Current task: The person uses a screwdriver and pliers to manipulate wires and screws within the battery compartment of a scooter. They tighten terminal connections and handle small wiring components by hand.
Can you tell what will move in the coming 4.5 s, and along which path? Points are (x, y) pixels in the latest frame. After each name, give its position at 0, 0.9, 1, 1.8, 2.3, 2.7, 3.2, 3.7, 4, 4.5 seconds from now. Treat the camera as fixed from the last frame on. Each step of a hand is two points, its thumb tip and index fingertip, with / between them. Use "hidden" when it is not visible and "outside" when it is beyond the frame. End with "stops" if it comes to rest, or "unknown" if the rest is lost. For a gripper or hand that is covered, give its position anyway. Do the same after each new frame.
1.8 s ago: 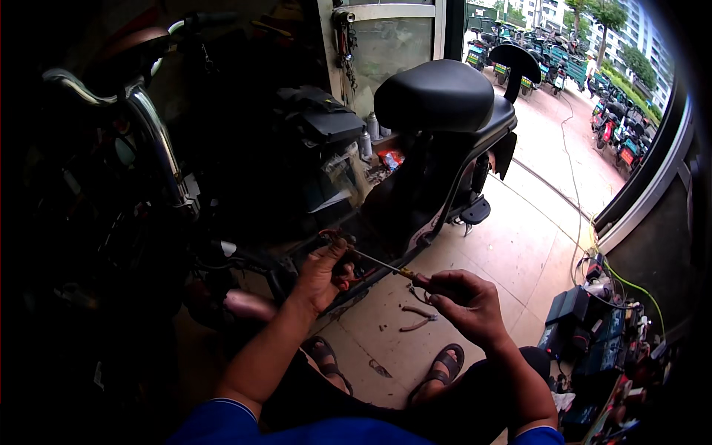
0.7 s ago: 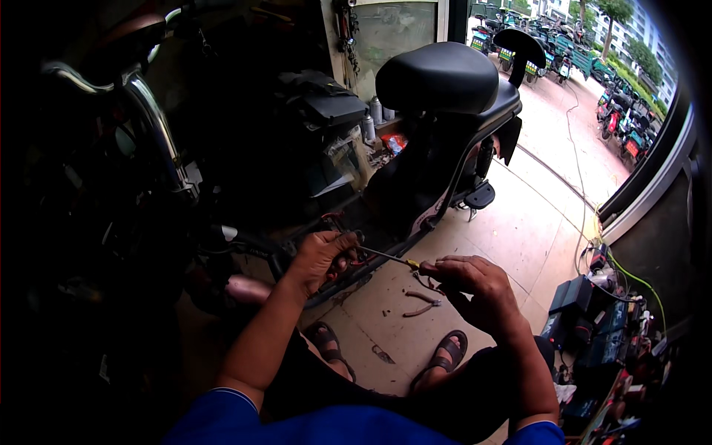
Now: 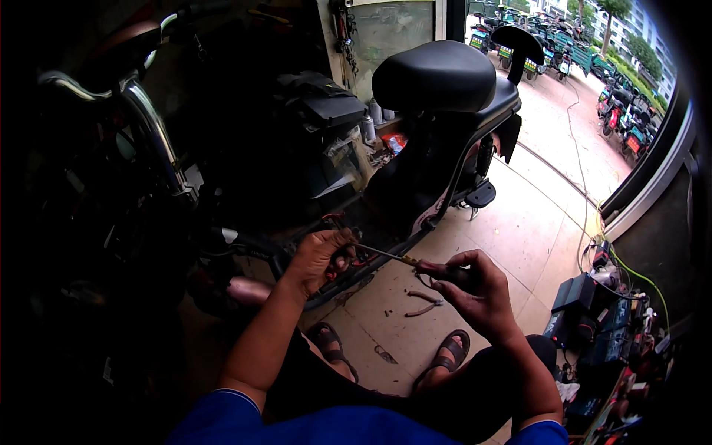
screwdriver with red handle and yellow collar: (411, 261) (411, 260) (411, 260) (412, 256) (412, 256) (409, 257) (406, 265) (427, 253) (426, 262) (481, 250)
left hand: (344, 228)/(354, 243) (340, 231)/(351, 238) (339, 231)/(351, 238) (339, 227)/(353, 239) (340, 229)/(352, 236) (340, 226)/(353, 238) (344, 232)/(355, 239) (328, 222)/(341, 234) (326, 222)/(340, 236) (341, 220)/(355, 241)
right hand: (440, 287)/(452, 266) (444, 278)/(450, 261) (443, 277)/(450, 260) (449, 279)/(455, 260) (444, 280)/(452, 259) (449, 279)/(446, 267) (449, 292)/(445, 292) (471, 264)/(464, 260) (470, 272)/(467, 264) (466, 292)/(462, 265)

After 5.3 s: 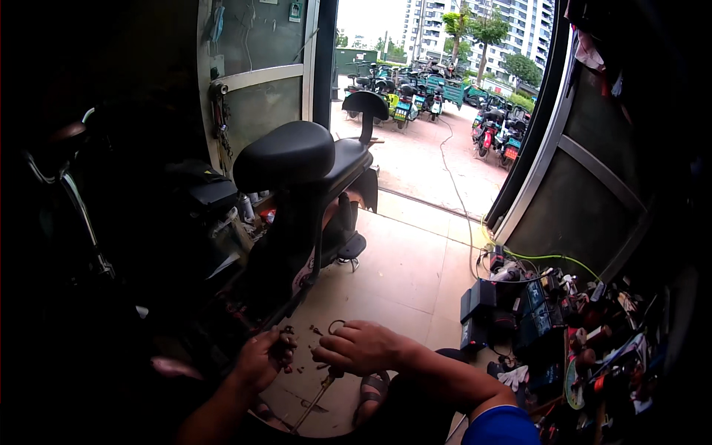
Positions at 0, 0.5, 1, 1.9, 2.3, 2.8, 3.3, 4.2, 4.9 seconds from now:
screwdriver with red handle and yellow collar: (329, 380) (337, 269) (302, 289) (272, 326) (272, 327) (273, 328) (275, 330) (283, 325) (279, 333)
short red and black wire with connector: (281, 348) (272, 342) (237, 336) (230, 327) (231, 324) (231, 325) (229, 323) (237, 339) (236, 334)
left hand: (272, 327)/(286, 340) (274, 340)/(279, 326) (230, 323)/(235, 311) (214, 307)/(227, 306) (215, 305)/(229, 307) (219, 308)/(229, 310) (210, 302)/(226, 304) (232, 321)/(239, 325) (222, 316)/(229, 314)
right hand: (331, 360)/(316, 351) (322, 290)/(324, 281) (314, 322)/(315, 293) (302, 347)/(291, 327) (302, 346)/(290, 330) (302, 348)/(293, 332) (297, 342)/(294, 333) (303, 339)/(300, 329) (302, 345)/(296, 336)

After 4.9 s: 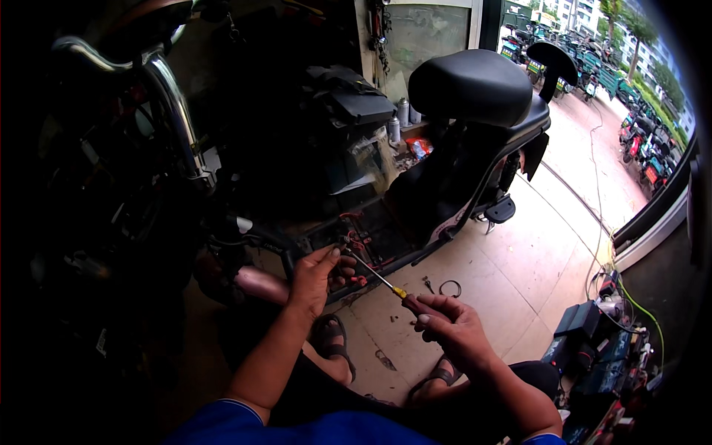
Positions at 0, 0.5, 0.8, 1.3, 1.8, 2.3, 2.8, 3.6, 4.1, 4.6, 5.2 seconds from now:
screwdriver with red handle and yellow collar: (402, 294) (401, 290) (401, 289) (405, 278) (386, 238) (373, 223) (374, 221) (361, 219) stops
short red and black wire with connector: (346, 274) (353, 275) (356, 275) (368, 279) (389, 247) (392, 239) (399, 240) (401, 240) (395, 238) (392, 240) (385, 240)
left hand: (337, 250)/(346, 249) (343, 254)/(355, 254) (348, 257)/(356, 251) (361, 261)/(360, 253) (374, 238)/(379, 236) (377, 235)/(382, 235) (384, 238)/(387, 237) (385, 241)/(393, 240) (381, 239)/(387, 238) (383, 239)/(385, 239) (383, 237)/(380, 238)
right hand: (424, 318)/(418, 302) (422, 312)/(417, 299) (421, 313)/(418, 298) (425, 305)/(428, 283) (399, 234)/(398, 230) (382, 215)/(384, 214) (381, 218)/(384, 209) (361, 211)/(364, 203) (357, 207)/(361, 199) (359, 209)/(361, 200) (364, 207)/(362, 195)

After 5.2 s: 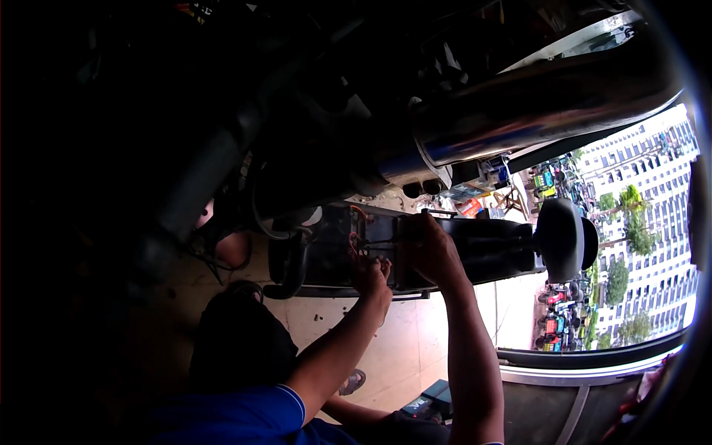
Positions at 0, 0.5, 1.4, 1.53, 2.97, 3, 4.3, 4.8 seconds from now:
short red and black wire with connector: (372, 256) (360, 247) (355, 252) (357, 253) (349, 252) (350, 253) (354, 252) (356, 252)
left hand: (373, 253)/(366, 248) (354, 239)/(359, 240) (348, 240)/(357, 241) (348, 240)/(354, 237) (344, 237)/(351, 238) (344, 238)/(351, 239) (353, 244)/(350, 232) (348, 241)/(349, 232)
right hand: (406, 240)/(412, 226) (407, 239)/(413, 228) (405, 232)/(412, 225) (412, 226)/(419, 231) (396, 230)/(404, 221) (396, 231)/(405, 221) (406, 237)/(416, 235) (403, 234)/(414, 231)

